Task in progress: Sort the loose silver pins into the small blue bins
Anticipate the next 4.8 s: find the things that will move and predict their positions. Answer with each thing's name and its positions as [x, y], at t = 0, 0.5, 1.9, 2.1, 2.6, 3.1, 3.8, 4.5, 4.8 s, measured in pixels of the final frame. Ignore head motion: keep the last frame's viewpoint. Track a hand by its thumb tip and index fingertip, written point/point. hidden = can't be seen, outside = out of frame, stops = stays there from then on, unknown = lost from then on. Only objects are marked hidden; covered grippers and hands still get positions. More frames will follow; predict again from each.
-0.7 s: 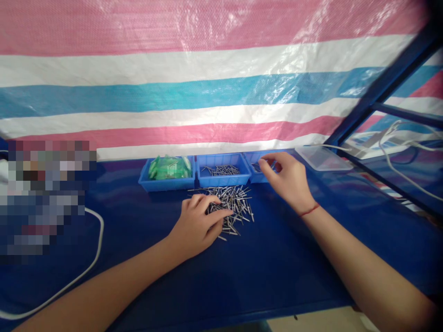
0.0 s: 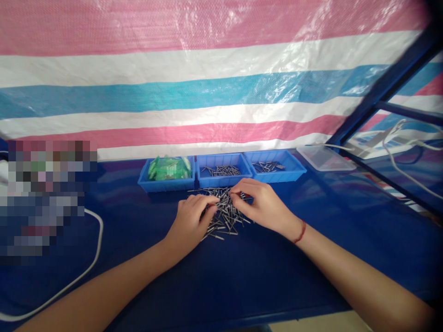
silver pin: [220, 203] [219, 200] [257, 166] hidden hidden hidden hidden hidden hidden
left hand: [215, 208]/[219, 204] [215, 207]/[218, 202] [223, 218]/[225, 214] [222, 219]/[223, 214] [221, 218]/[221, 219] [214, 206]/[216, 208] [213, 205]/[212, 207] [212, 205]/[213, 205] [210, 203]/[212, 203]
right hand: [234, 196]/[231, 202] [221, 202]/[222, 207] [266, 159]/[259, 165] [244, 176]/[240, 183] [230, 195]/[231, 204] [223, 213]/[222, 217] [222, 213]/[216, 211] [224, 208]/[225, 214] [226, 205]/[227, 209]

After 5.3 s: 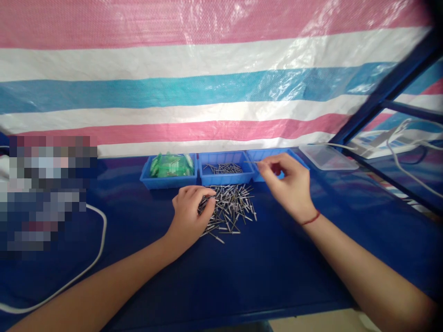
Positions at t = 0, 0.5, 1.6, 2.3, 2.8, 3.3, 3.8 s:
silver pin: hidden hidden [220, 199] [222, 198] [261, 162] hidden hidden
left hand: [211, 200]/[215, 197] [216, 209]/[215, 209] [218, 203]/[219, 204] [216, 202]/[217, 201] [230, 234]/[232, 225] [225, 229]/[227, 231] [223, 223]/[220, 223]
right hand: [260, 166]/[261, 171] [248, 177]/[244, 174] [224, 200]/[227, 201] [228, 200]/[227, 204] [265, 164]/[266, 165] [236, 195]/[238, 202] [232, 204]/[236, 212]

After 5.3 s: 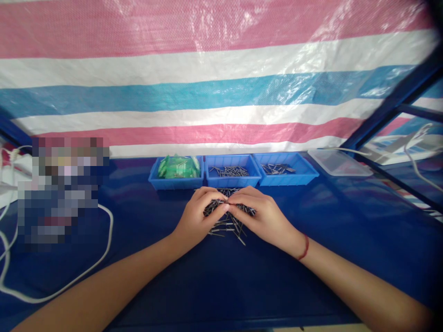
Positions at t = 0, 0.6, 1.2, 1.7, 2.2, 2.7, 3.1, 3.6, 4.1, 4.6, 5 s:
silver pin: [227, 203] [226, 205] [227, 203] [229, 199] [236, 194] hidden hidden hidden hidden hidden hidden
silver pin: hidden hidden hidden hidden hidden hidden hidden [225, 197] [230, 200] [233, 198] [249, 172]
left hand: [226, 206]/[227, 202] [222, 204]/[223, 205] [223, 204]/[225, 205] [221, 202]/[224, 201] [218, 201]/[222, 191] [232, 223]/[234, 206] [231, 208]/[231, 208] [219, 198]/[221, 199] [226, 204]/[227, 202] [224, 203]/[226, 202] [229, 213]/[226, 195]
right hand: [229, 209]/[226, 208] [227, 211]/[225, 217] [228, 210]/[226, 211] [233, 202]/[231, 202] [240, 197]/[237, 197] [264, 170]/[265, 166] [244, 189]/[241, 193] [232, 203]/[232, 200] [234, 200]/[234, 202] [235, 201]/[233, 202] [257, 178]/[254, 181]

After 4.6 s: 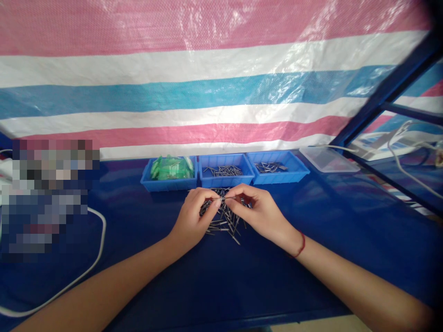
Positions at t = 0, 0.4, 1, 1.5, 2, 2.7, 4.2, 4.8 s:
silver pin: [226, 198] [241, 171] hidden hidden hidden hidden hidden hidden
silver pin: hidden hidden hidden hidden [226, 206] [223, 205] [259, 162] hidden
left hand: [217, 204]/[219, 202] [223, 214]/[220, 195] [224, 233]/[218, 199] [230, 226]/[226, 203] [228, 222]/[226, 204] [221, 213]/[226, 207] [233, 233]/[233, 225] [226, 228]/[225, 230]
right hand: [227, 202]/[226, 203] [249, 177]/[247, 181] [244, 236]/[245, 204] [238, 215]/[234, 209] [233, 203]/[230, 203] [227, 204]/[223, 205] [263, 170]/[261, 171] [242, 188]/[240, 187]

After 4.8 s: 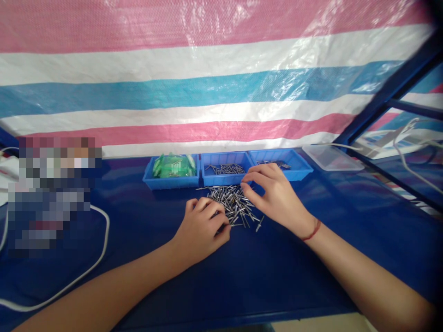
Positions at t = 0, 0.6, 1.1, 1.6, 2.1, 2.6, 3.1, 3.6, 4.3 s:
silver pin: hidden [224, 204] [225, 205] [226, 203] [221, 202] [263, 157] hidden hidden hidden
left hand: [228, 226]/[227, 228] [216, 204]/[219, 206] [224, 211]/[227, 210] [223, 209]/[224, 209] [218, 206]/[220, 203] [227, 218]/[228, 218] [238, 233]/[235, 231] [224, 210]/[225, 211] [221, 209]/[221, 208]
right hand: [245, 186]/[242, 185] [229, 203]/[229, 204] [228, 204]/[227, 206] [231, 204]/[228, 204] [229, 203]/[227, 205] [267, 164]/[264, 163] [247, 186]/[245, 191] [231, 211]/[230, 217] [226, 214]/[222, 216]

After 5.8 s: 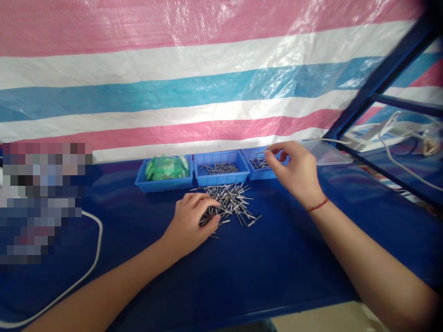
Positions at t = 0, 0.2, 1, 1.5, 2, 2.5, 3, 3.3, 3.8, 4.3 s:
left hand: [215, 216]/[219, 208] [217, 223]/[217, 216] [214, 223]/[214, 221] [214, 221]/[214, 221] [216, 221]/[216, 222] [209, 208]/[212, 209] [214, 211]/[216, 211] [215, 212]/[218, 210] [212, 209]/[215, 209] [211, 209]/[213, 206]
right hand: [267, 155]/[267, 153] [266, 157]/[268, 149] [234, 211]/[234, 219] [232, 210]/[234, 216] [232, 204]/[233, 211] [221, 204]/[221, 201] [220, 205]/[220, 207] stops

